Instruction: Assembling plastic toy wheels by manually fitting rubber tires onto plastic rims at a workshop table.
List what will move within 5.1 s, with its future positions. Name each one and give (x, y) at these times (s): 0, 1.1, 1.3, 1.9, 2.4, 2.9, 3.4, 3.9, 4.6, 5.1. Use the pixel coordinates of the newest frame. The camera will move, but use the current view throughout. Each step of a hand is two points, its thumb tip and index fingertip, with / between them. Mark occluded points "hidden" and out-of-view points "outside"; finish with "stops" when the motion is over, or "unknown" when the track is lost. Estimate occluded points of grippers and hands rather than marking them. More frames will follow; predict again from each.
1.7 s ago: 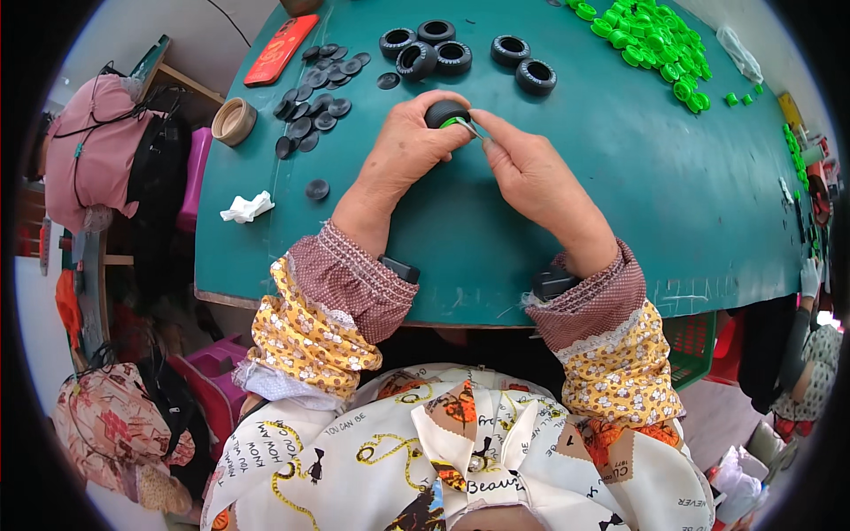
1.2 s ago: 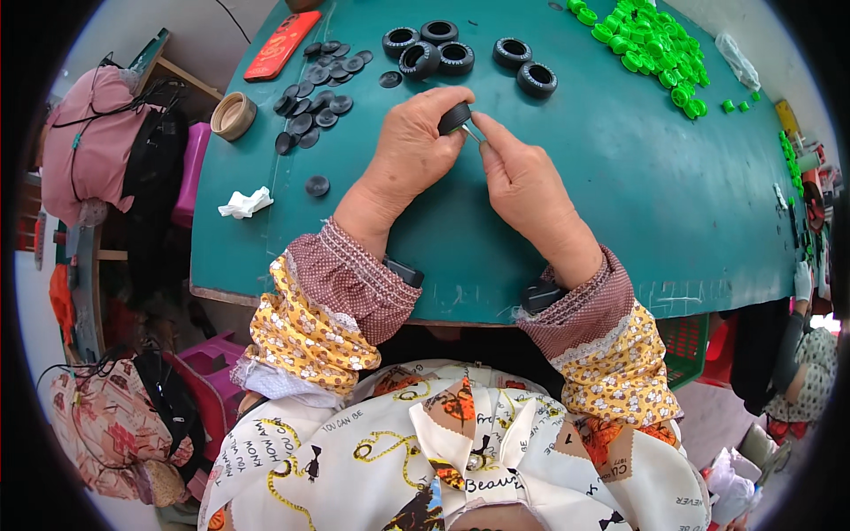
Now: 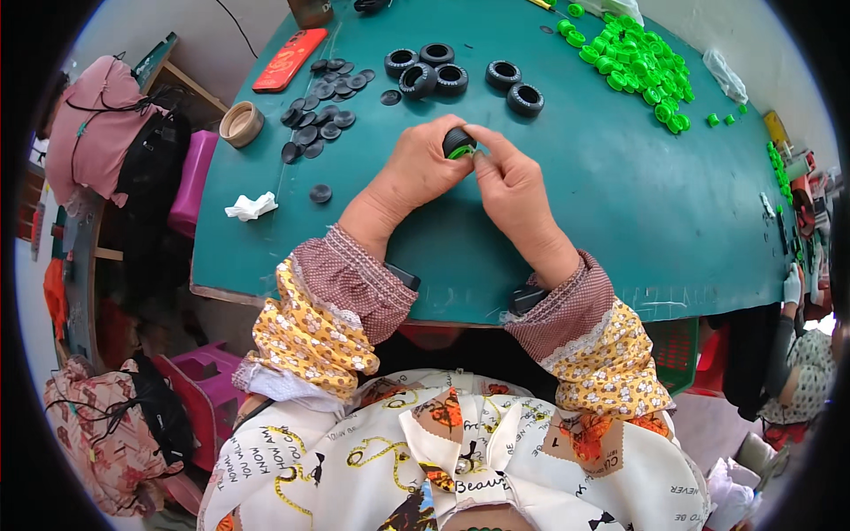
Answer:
black toy wheel with green rim: (458, 143) (458, 148) (458, 135) (459, 137) (406, 111) (450, 131) (454, 122) (453, 127) (451, 120) (472, 133)
yellow-handled screwdriver: (471, 154) (478, 148) (479, 147) (482, 145) (518, 151) (550, 158) stops
left hand: (468, 152)/(465, 130) (469, 161)/(468, 136) (473, 150)/(471, 120) (471, 148)/(469, 124) (421, 103)/(422, 104) (437, 101)/(456, 112) (460, 122)/(463, 116) (472, 132)/(472, 128) (456, 122)/(459, 118) (486, 139)/(488, 138)
right hand: (479, 157)/(470, 129) (480, 161)/(471, 138) (481, 152)/(476, 129) (484, 154)/(479, 130) (506, 151)/(506, 126) (507, 119)/(504, 117) (476, 104)/(465, 107) (474, 107)/(451, 107) (484, 103)/(460, 108) (499, 106)/(470, 124)

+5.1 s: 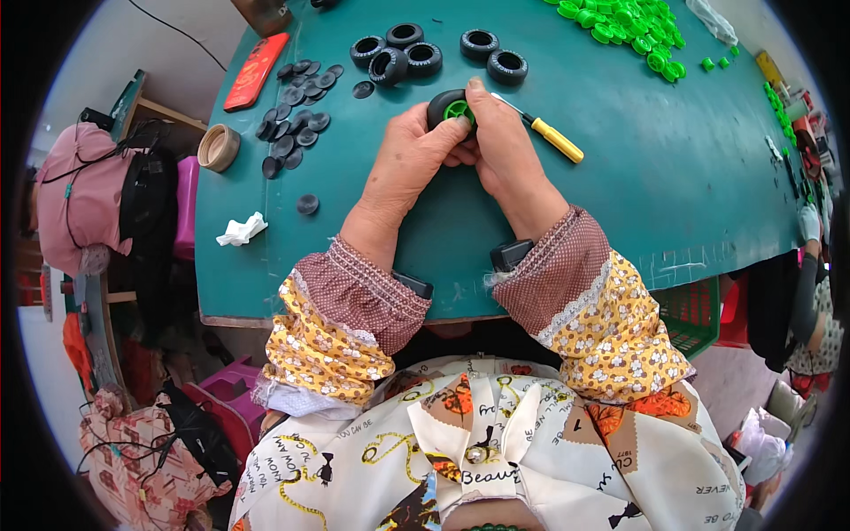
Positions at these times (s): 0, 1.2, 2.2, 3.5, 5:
black toy wheel with green rim: (452, 113) (418, 114) (418, 130) (500, 147) (536, 188)
left hand: (467, 117)/(470, 115) (418, 105)/(433, 112) (397, 87)/(417, 95) (495, 157)/(511, 156) (539, 193)/(542, 182)
right hand: (476, 79)/(448, 103) (403, 157)/(409, 105) (411, 160)/(417, 103) (476, 187)/(492, 127) (523, 193)/(567, 146)

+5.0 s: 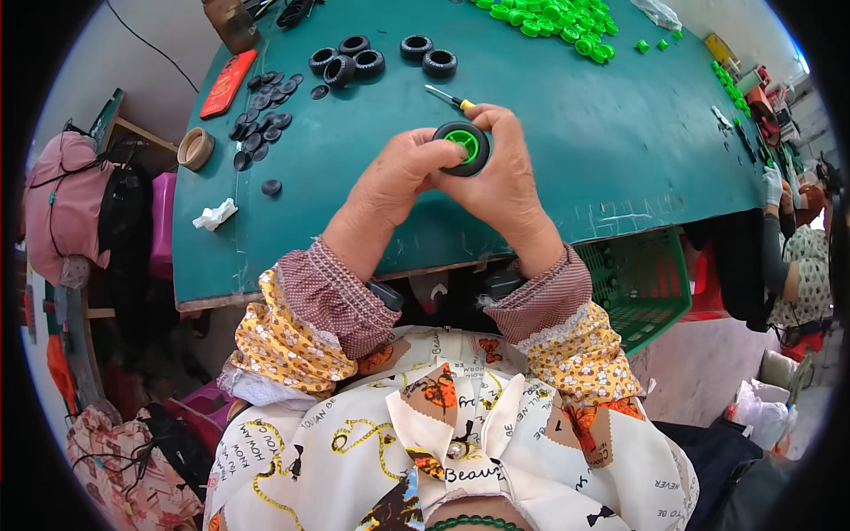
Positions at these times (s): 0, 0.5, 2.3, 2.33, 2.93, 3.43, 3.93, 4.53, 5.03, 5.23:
black toy wheel with green rim: (461, 149) (458, 143) (374, 100) (376, 101) (368, 95) (376, 105) (356, 101) (381, 110) (376, 102) (379, 111)
left hand: (461, 149)/(468, 146) (453, 136)/(464, 140) (388, 98)/(385, 91) (389, 99)/(387, 92) (378, 95)/(379, 91) (395, 111)/(400, 110) (367, 98)/(377, 92) (400, 117)/(404, 107) (345, 87)/(371, 96) (385, 111)/(393, 108)
right hand: (452, 156)/(482, 108) (435, 164)/(465, 121) (390, 68)/(367, 88) (390, 69)/(368, 88) (393, 67)/(369, 82) (389, 77)/(372, 96) (378, 78)/(364, 88) (386, 79)/(372, 100) (389, 77)/(371, 85) (385, 80)/(368, 95)

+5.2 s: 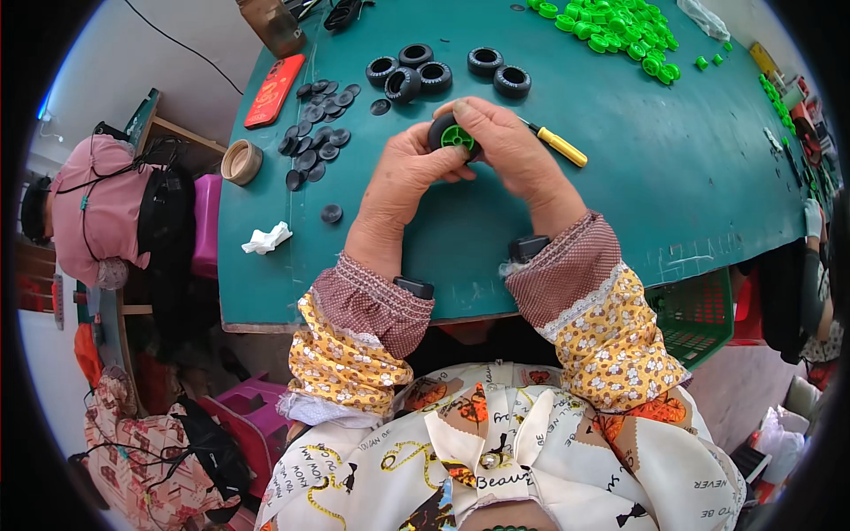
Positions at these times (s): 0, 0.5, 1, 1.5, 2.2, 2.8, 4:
black toy wheel with green rim: (453, 137) (455, 134) (451, 140) (459, 132) (454, 132) (461, 128) (479, 138)
left hand: (461, 140)/(467, 134) (471, 144)/(471, 130) (421, 117)/(452, 121) (469, 134)/(460, 108) (431, 117)/(458, 118) (465, 136)/(456, 111) (471, 135)/(478, 125)
right hand: (459, 104)/(439, 117) (465, 99)/(445, 113) (459, 158)/(454, 116) (486, 108)/(457, 125) (447, 149)/(461, 106) (484, 114)/(463, 108) (497, 100)/(478, 122)

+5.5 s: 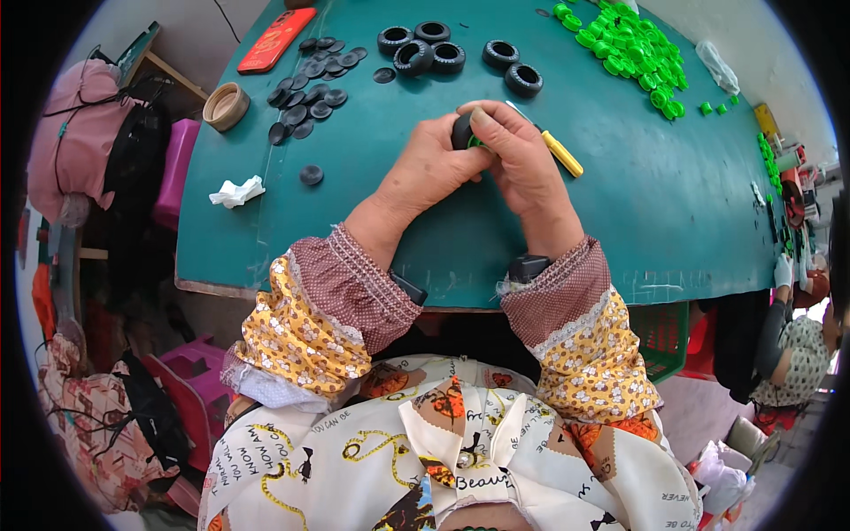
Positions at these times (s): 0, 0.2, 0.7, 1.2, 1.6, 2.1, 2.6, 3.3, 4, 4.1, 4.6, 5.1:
black toy wheel with green rim: (469, 133) (464, 119) (458, 131) (476, 130) (454, 112) (459, 123) (480, 130) (468, 117) (436, 134) (447, 133) (431, 132) (428, 132)
left hand: (494, 150)/(490, 139) (482, 129)/(484, 124) (483, 149)/(490, 140) (501, 153)/(508, 133) (475, 108)/(487, 118) (451, 89)/(468, 113) (490, 139)/(486, 115) (430, 85)/(463, 101) (417, 87)/(444, 108) (429, 83)/(465, 109) (415, 91)/(458, 110) (412, 96)/(435, 107)
right hand: (480, 108)/(464, 114) (511, 89)/(471, 95) (482, 104)/(456, 112) (496, 103)/(466, 112) (498, 95)/(468, 94) (477, 113)/(467, 107) (493, 102)/(475, 107) (438, 156)/(463, 94) (429, 172)/(435, 106) (445, 168)/(446, 102) (451, 168)/(447, 107) (420, 183)/(434, 100)

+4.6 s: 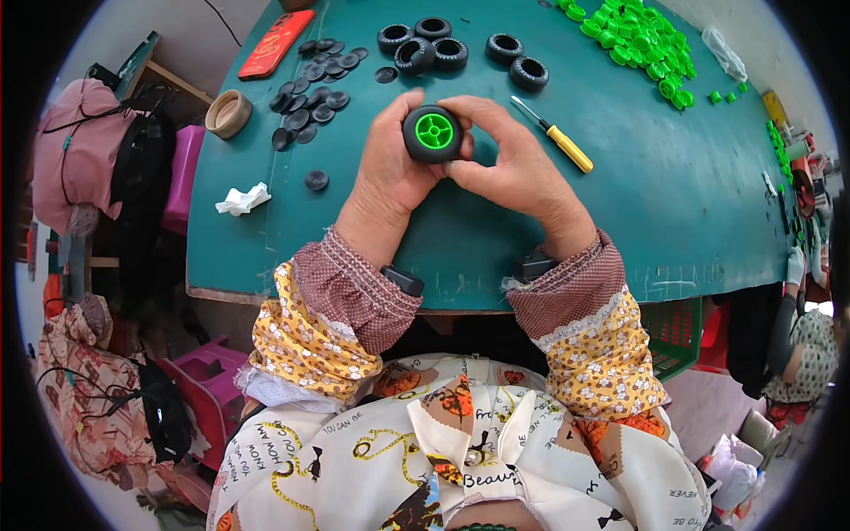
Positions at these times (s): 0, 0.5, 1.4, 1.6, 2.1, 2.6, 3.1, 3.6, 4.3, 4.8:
black toy wheel with green rim: (433, 133) (430, 133) (448, 119) (452, 112) (468, 118) (467, 126) (460, 141) (487, 123) (435, 115) (456, 126)
left hand: (415, 91)/(459, 108) (412, 96)/(435, 106) (416, 82)/(453, 100) (457, 106)/(466, 94) (485, 133)/(481, 92) (434, 87)/(480, 105) (442, 101)/(464, 113) (468, 103)/(483, 114) (410, 79)/(446, 100) (437, 86)/(470, 111)
right hand: (454, 169)/(448, 107) (423, 186)/(434, 100) (467, 125)/(468, 98) (480, 108)/(467, 105) (499, 94)/(469, 101) (448, 162)/(475, 99) (436, 171)/(470, 107) (463, 150)/(493, 104) (460, 131)/(472, 92) (459, 138)/(463, 136)

